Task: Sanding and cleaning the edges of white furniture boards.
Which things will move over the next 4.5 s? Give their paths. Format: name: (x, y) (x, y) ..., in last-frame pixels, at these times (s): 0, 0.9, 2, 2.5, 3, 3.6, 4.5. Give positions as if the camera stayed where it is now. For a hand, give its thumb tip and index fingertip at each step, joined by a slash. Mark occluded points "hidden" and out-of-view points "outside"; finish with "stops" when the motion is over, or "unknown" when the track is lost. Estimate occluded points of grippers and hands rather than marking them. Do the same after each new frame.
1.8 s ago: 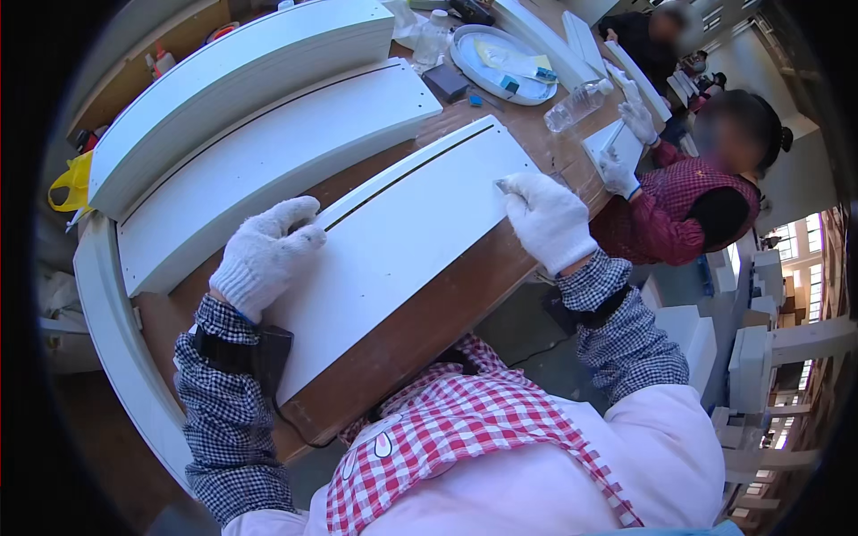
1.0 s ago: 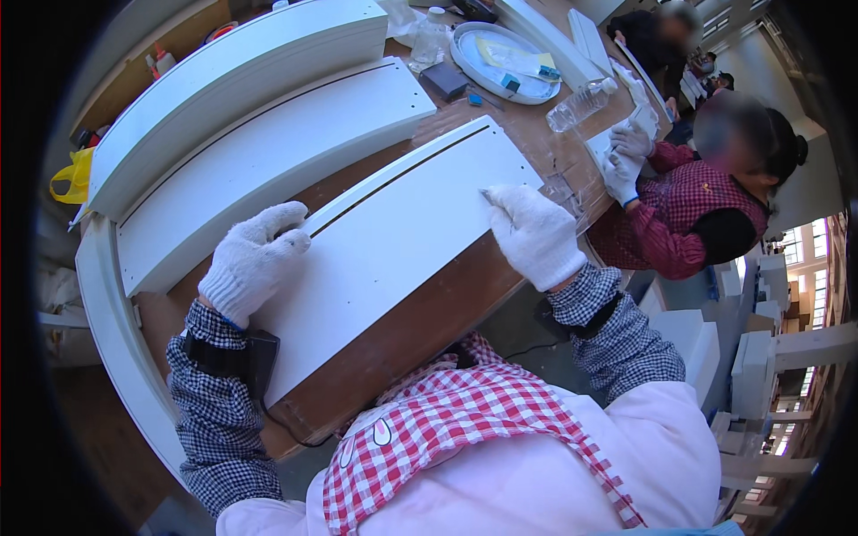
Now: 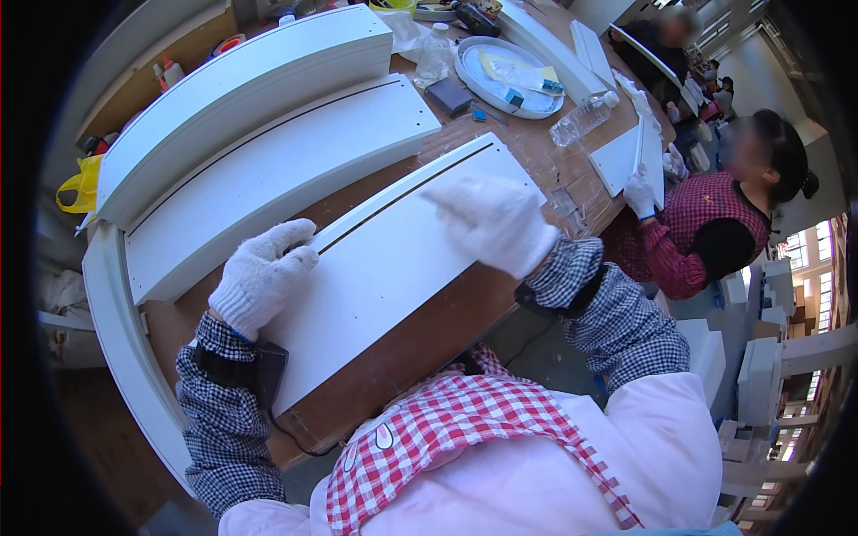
metal scraper blade with black taped grip: (428, 196) (509, 144) (497, 153) (500, 151) (501, 153) (504, 152) (509, 150)
right hand: (449, 206)/(435, 190) (513, 157)/(506, 143) (507, 165)/(502, 152) (510, 165)/(509, 153) (511, 164)/(508, 152) (400, 213)/(389, 193) (516, 158)/(513, 141)

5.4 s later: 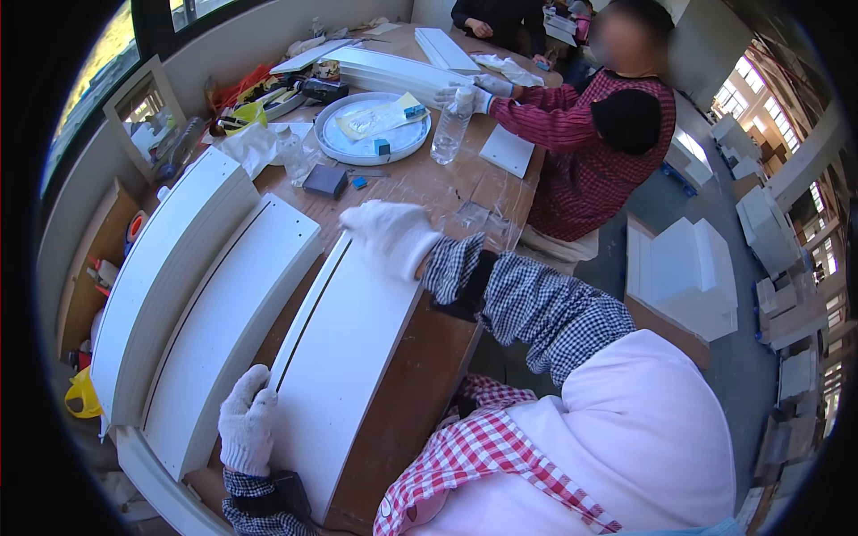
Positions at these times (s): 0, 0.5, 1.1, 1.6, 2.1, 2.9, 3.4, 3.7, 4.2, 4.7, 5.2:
white grooved board: (338, 368) (338, 339) (332, 351) (335, 353) (333, 354) (333, 350) (332, 356) (338, 352) (311, 391) (307, 411) (310, 415)
metal scraper blade with black taped grip: hidden hidden hidden hidden hidden (404, 179) (419, 222) (452, 203) (361, 210) (329, 247) (300, 283)
left hand: (266, 395)/(262, 373) (260, 396)/(258, 374) (260, 396)/(256, 376) (258, 392)/(255, 372) (260, 391)/(256, 371) (259, 384)/(257, 367) (261, 388)/(252, 371) (264, 400)/(236, 368) (294, 528)/(252, 531) outside outside
right hand: (351, 245)/(348, 236) (287, 381)/(276, 368) (358, 220)/(360, 215) (356, 220)/(360, 215) (355, 220)/(359, 212) (411, 191)/(409, 183) (437, 237)/(424, 221) (462, 213)/(454, 193) (380, 219)/(362, 196) (356, 248)/(337, 232) (312, 284)/(300, 271)

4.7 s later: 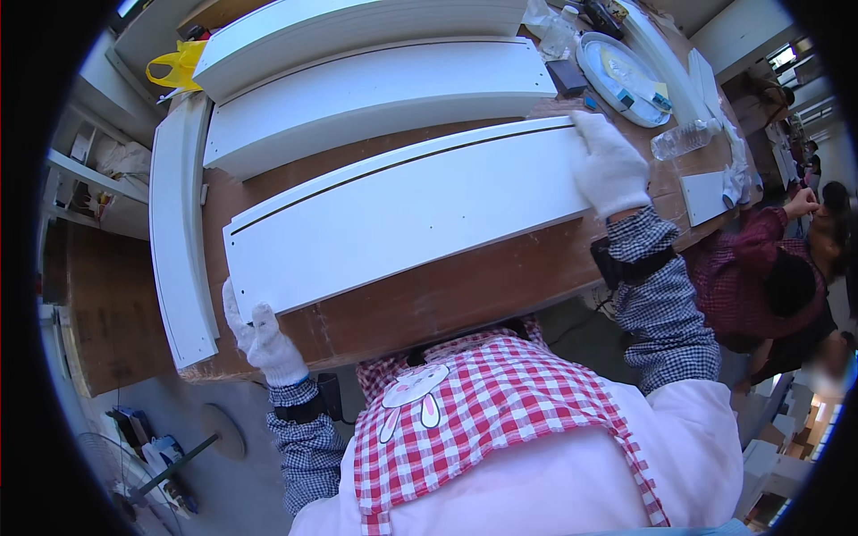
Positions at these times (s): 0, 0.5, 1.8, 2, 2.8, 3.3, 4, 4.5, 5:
white grooved board: (413, 208) (404, 215) (385, 194) (388, 188) (393, 202) (389, 186) (407, 196) (418, 197) (455, 192)
metal scraper blade with black taped grip: (561, 116) (512, 116) (260, 191) (231, 206) hidden hidden (251, 245) (606, 127) (536, 182)
left hand: (255, 304)/(230, 283) (263, 303)/(234, 282) (297, 287)/(246, 273) (294, 285)/(245, 269) (295, 289)/(250, 273) (308, 297)/(264, 259) (261, 298)/(210, 268) unknown
right hand: (576, 140)/(571, 115) (525, 126)/(520, 109) (251, 221)/(240, 208) (249, 228)/(238, 216) (251, 251)/(237, 242) (266, 286)/(243, 277) (276, 261)/(253, 245) (608, 147)/(604, 125) (568, 200)/(556, 173)

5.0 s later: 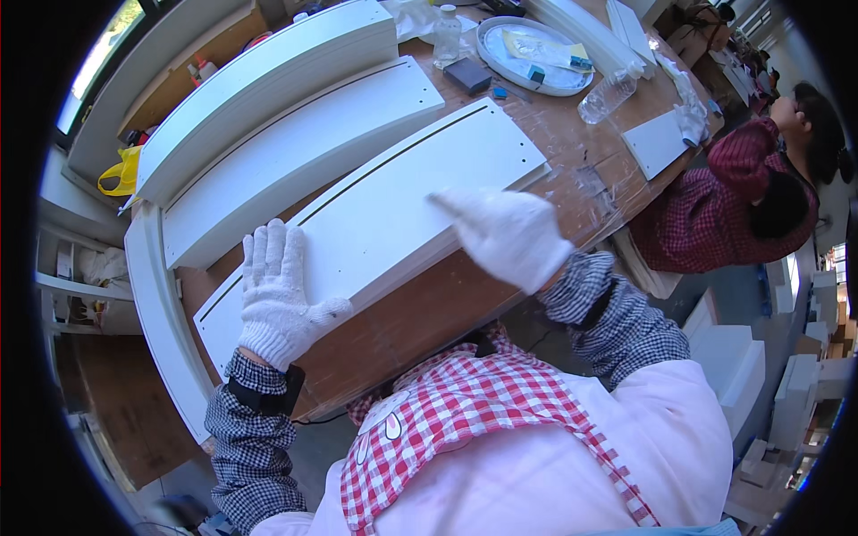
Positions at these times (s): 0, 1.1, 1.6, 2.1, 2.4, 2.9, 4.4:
metal scraper blade with black taped grip: (437, 201) (557, 172) stops
blue block with white tip: (536, 75) (526, 62) (503, 71) (497, 74) (497, 74) (479, 81) hidden
left hand: (338, 305)/(289, 230) (358, 272)/(305, 222) (345, 273)/(305, 223) (348, 271)/(306, 226) (348, 270)/(305, 226) (350, 271)/(308, 227) (289, 266)/(282, 216)
right hand: (474, 209)/(454, 186) (527, 77)/(532, 60) (519, 83)/(513, 74) (511, 86)/(505, 75) (510, 87)/(504, 76) (495, 91)/(487, 78) (513, 335)/(517, 330)

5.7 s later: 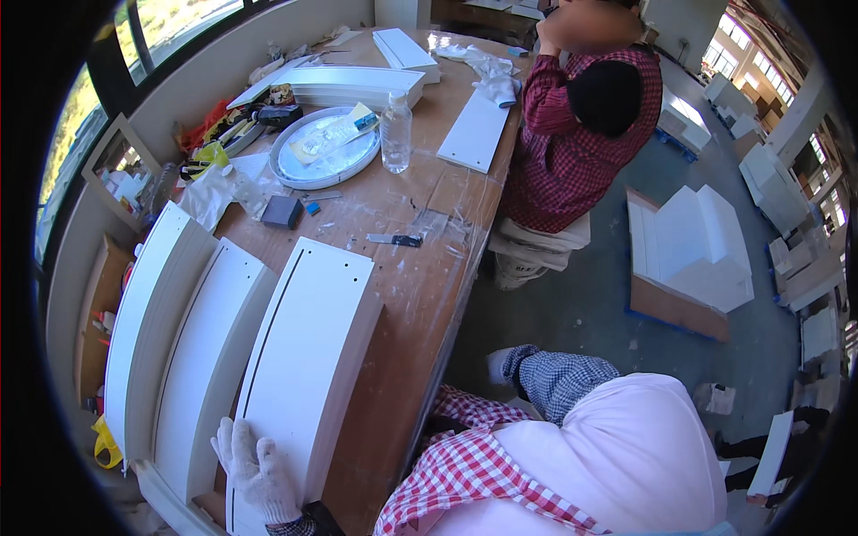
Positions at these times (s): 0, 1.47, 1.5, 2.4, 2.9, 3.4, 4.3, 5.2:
blue block with white tip: hidden hidden hidden hidden hidden hidden (453, 205) (316, 174)
left hand: (261, 452)/(239, 429) (254, 451)/(236, 430) (253, 451)/(235, 431) (248, 452)/(231, 434) (245, 451)/(231, 434) (243, 448)/(231, 431) (266, 450)/(246, 430) (274, 448)/(248, 431)
right hand: (494, 375)/(496, 372) (490, 369)/(493, 361) (490, 369)/(492, 360) (482, 371)/(485, 366) (480, 373)/(482, 369) (483, 363)/(483, 358) (471, 193)/(446, 203) (308, 158)/(311, 159)

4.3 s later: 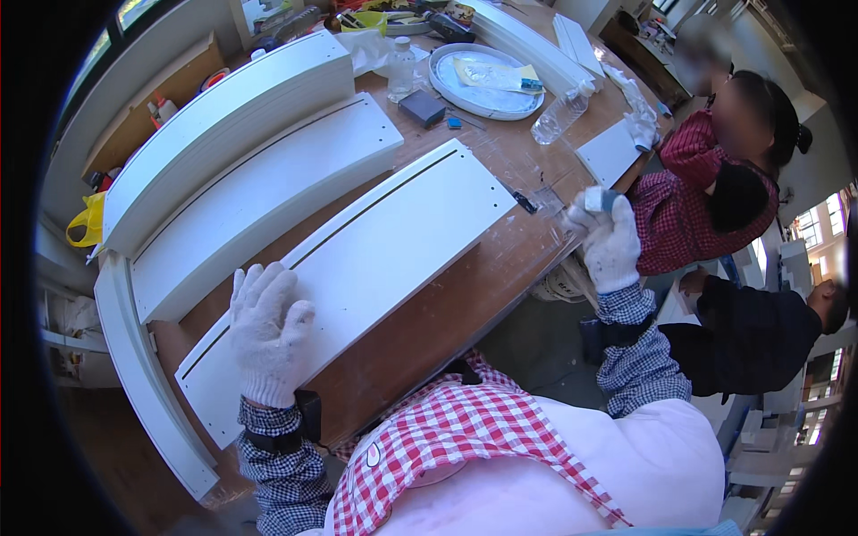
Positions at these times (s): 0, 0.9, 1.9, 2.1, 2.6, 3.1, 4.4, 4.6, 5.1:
blue block with white tip: (599, 201) (508, 99) (480, 133) (513, 169) (541, 196) (542, 206) (503, 267) (501, 264) (501, 259)
left hand: (294, 308)/(286, 276) (308, 310)/(290, 278) (295, 307)/(283, 276) (290, 311)/(282, 277) (285, 311)/(279, 276) (286, 308)/(278, 275) (285, 311)/(277, 279) (293, 314)/(288, 282) (330, 333)/(322, 304)
right hand: (618, 202)/(594, 196) (515, 83)/(508, 84) (485, 129)/(481, 115) (524, 172)/(514, 156) (550, 200)/(546, 177) (546, 213)/(551, 187) (516, 260)/(505, 255) (516, 255)/(501, 257) (516, 249)/(501, 253)

